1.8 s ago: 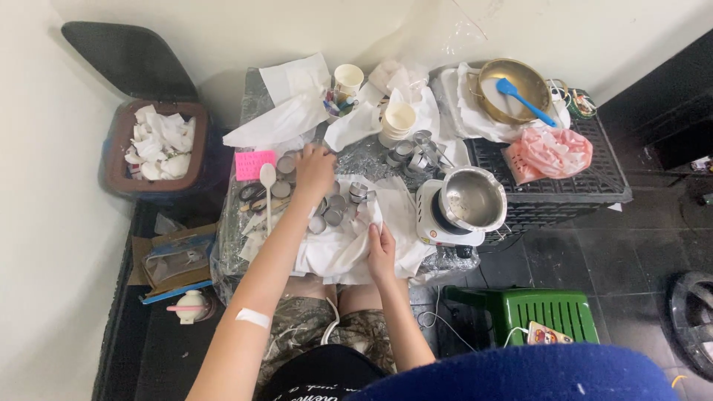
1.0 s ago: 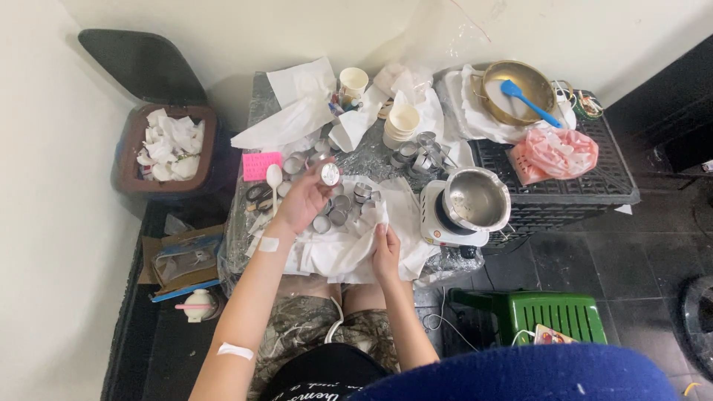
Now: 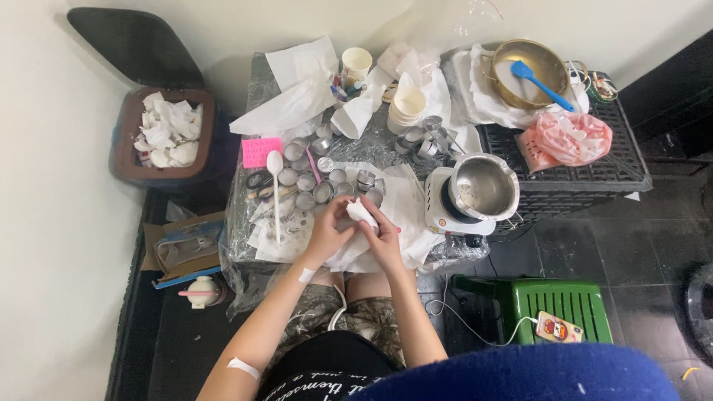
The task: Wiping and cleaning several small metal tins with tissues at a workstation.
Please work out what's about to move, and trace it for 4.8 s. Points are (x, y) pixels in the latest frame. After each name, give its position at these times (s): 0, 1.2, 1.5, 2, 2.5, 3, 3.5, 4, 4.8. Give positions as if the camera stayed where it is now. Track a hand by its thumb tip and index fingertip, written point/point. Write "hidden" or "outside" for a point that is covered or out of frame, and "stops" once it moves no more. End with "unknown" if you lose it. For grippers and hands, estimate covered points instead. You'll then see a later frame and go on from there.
white wiping tissue: (362, 215) (372, 214) (360, 218) (377, 215) (349, 229) (358, 223) (365, 227) (369, 215) (374, 207)
small round metal tin: (348, 214) (359, 216) (356, 213) (352, 208) (353, 212) (354, 216) (355, 220) (325, 141) (325, 141)
small round metal tin: (325, 164) (325, 164) (325, 164) (325, 164) (325, 164) (325, 164) (325, 164) (340, 178) (363, 201)
left hand: (358, 225)/(353, 200) (364, 227)/(358, 204) (350, 216)/(346, 206) (349, 214)/(348, 203) (348, 213)/(353, 207) (355, 228)/(351, 211) (366, 235)/(359, 210) (331, 170)/(337, 160) (372, 209)/(365, 196)
right hand: (361, 224)/(364, 201) (374, 221)/(384, 202) (358, 228)/(357, 211) (404, 198)/(413, 192) (353, 224)/(353, 203) (358, 225)/(361, 202) (379, 212)/(377, 212) (396, 207)/(390, 203) (385, 215)/(379, 205)

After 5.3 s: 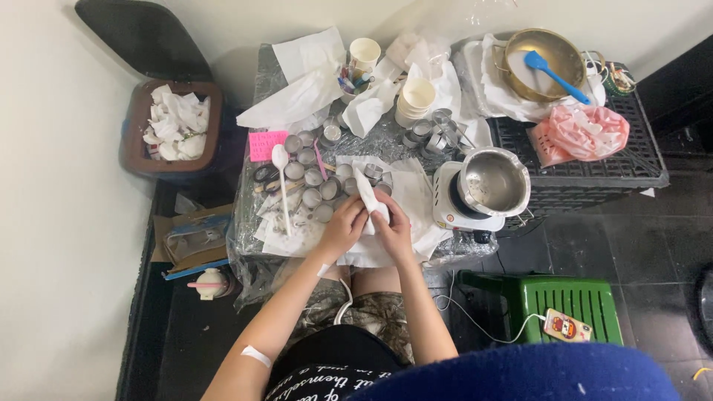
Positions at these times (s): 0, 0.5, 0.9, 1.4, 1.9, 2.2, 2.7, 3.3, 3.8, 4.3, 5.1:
white wiping tissue: (370, 198) (365, 198) (369, 206) (373, 204) (371, 205) (373, 211) (363, 194) (385, 202) (383, 201) (385, 200) (366, 203)
small round metal tin: hidden hidden hidden hidden hidden (361, 212) (355, 198) hidden hidden (328, 140) (328, 140)
small round metal tin: hidden (343, 119) (343, 119) (343, 119) (343, 119) (343, 119) (343, 119) (348, 115) (352, 113) (355, 157) (354, 206)
left hand: (366, 213)/(369, 201) (363, 214)/(362, 198) (360, 210)/(357, 213) (373, 223)/(372, 205) (363, 213)/(360, 209) (358, 211)/(359, 207) (360, 207)/(353, 193) (351, 153)/(348, 141) (349, 117)/(355, 101) (358, 163)/(361, 149) (358, 206)/(363, 198)
right hand: (373, 213)/(375, 194) (367, 219)/(368, 195) (368, 221)/(368, 209) (374, 216)/(371, 206) (368, 218)/(370, 195) (372, 216)/(374, 210) (367, 212)/(369, 195) (391, 206)/(394, 201) (385, 209)/(390, 201) (387, 207)/(392, 199) (367, 216)/(371, 196)

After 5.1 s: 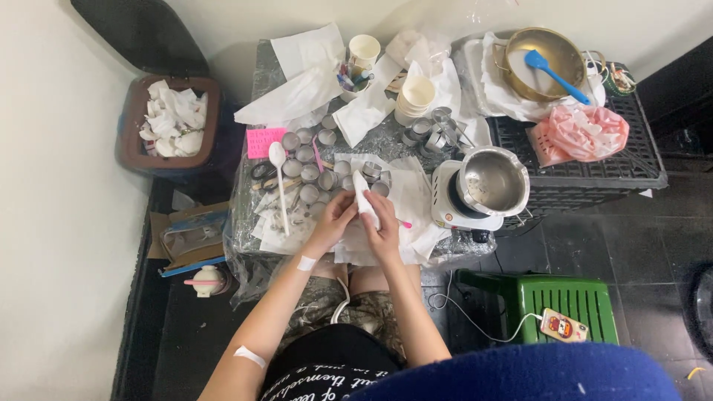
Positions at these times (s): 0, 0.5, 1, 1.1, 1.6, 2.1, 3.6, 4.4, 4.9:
small round metal tin: (352, 204) hidden hidden hidden (350, 208) hidden hidden (343, 75) (343, 75)
long folded white tissue: (286, 101) (286, 101) (286, 101) (286, 101) (286, 101) (286, 101) (290, 85) (304, 56) (315, 37)
square white tissue sheet: (308, 50) (308, 50) (308, 50) (308, 50) (308, 50) (308, 50) (308, 50) (383, 60) (391, 61)
left hand: (356, 204)/(361, 195) (357, 210)/(360, 209) (346, 204)/(356, 196) (349, 206)/(357, 197) (350, 207)/(356, 193) (338, 200)/(352, 195) (306, 75)/(300, 64) (291, 4)/(300, 10) outside
right hand: (365, 214)/(369, 194) (363, 215)/(364, 204) (362, 214)/(359, 201) (358, 216)/(360, 202) (361, 214)/(365, 197) (353, 220)/(357, 204) (364, 108)/(364, 100) (409, 13)/(407, 22) (416, 13)/(413, 24)

